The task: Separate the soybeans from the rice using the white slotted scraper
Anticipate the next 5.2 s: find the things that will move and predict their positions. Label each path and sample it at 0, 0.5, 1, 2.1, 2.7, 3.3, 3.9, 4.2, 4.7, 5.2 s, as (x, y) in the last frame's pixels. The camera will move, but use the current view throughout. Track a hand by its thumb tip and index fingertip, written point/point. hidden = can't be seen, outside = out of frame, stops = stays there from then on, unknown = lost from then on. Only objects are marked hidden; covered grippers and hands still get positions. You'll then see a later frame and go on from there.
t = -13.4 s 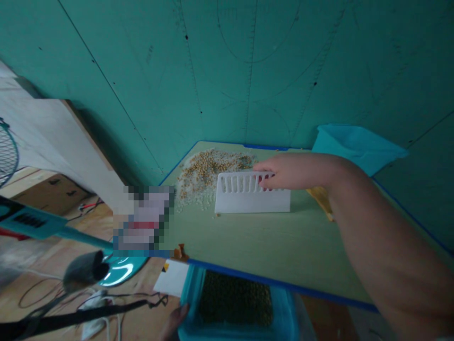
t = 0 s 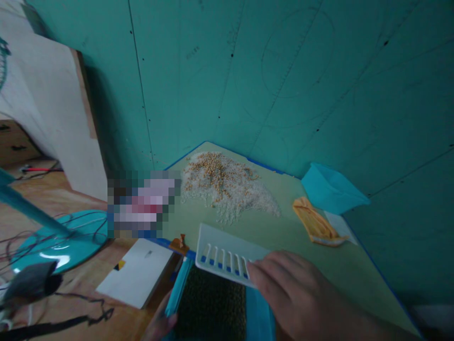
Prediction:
white slotted scraper: (234, 258) (249, 213) (242, 197) (241, 206) (240, 224) (246, 229) (247, 244) (246, 259) (245, 266) (248, 214)
blue plastic container of beans: hidden (221, 303) (220, 302) hidden (222, 308) (222, 311) (221, 311) (223, 312) (229, 314) (229, 318)
right hand: (269, 288)/(251, 275) (264, 224)/(255, 219) (257, 208)/(249, 204) (260, 213)/(251, 210) (265, 232)/(251, 230) (271, 235)/(260, 234) (269, 248)/(260, 251) (270, 266)/(260, 269) (268, 277)/(263, 283) (263, 225)/(259, 223)

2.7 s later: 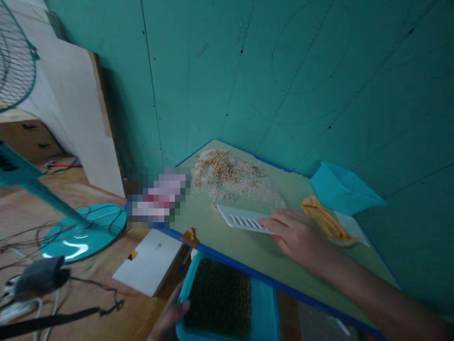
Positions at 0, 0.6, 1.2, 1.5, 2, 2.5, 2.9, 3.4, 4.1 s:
white slotted scraper: (248, 220) (255, 224) (256, 239) (255, 252) (254, 259) (256, 210) (252, 217) (251, 221) (252, 232)
blue plastic container of beans: (229, 299) (229, 301) (230, 301) (231, 302) (237, 304) stops
left hand: (183, 295)/(190, 270) (185, 292)/(191, 280) (187, 296)/(192, 280) (187, 297)/(194, 277) (189, 302)/(197, 284) stops
right hand: (273, 228)/(260, 225) (279, 231)/(268, 230) (278, 243)/(268, 246) (279, 261)/(269, 263) (277, 271)/(273, 276) (272, 221)/(267, 219) (271, 226)/(265, 225) (268, 227)/(262, 227) (274, 239)/(265, 239)

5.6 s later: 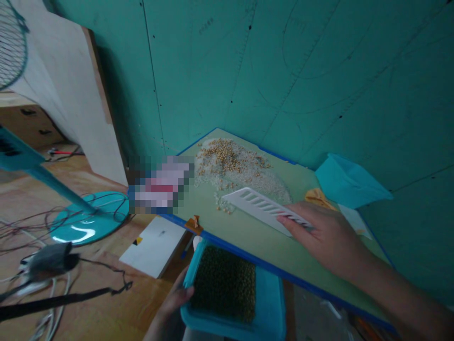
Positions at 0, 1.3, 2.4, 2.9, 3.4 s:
white slotted scraper: (265, 209) (253, 256) (249, 215) (252, 213) (270, 217)
pile of rice and soybeans: (232, 165) (232, 165) (224, 160) (223, 157) (226, 161)
right hand: (283, 219)/(278, 218) (287, 262)/(276, 266) (263, 204)/(260, 206) (263, 200)/(262, 201) (280, 205)/(279, 206)

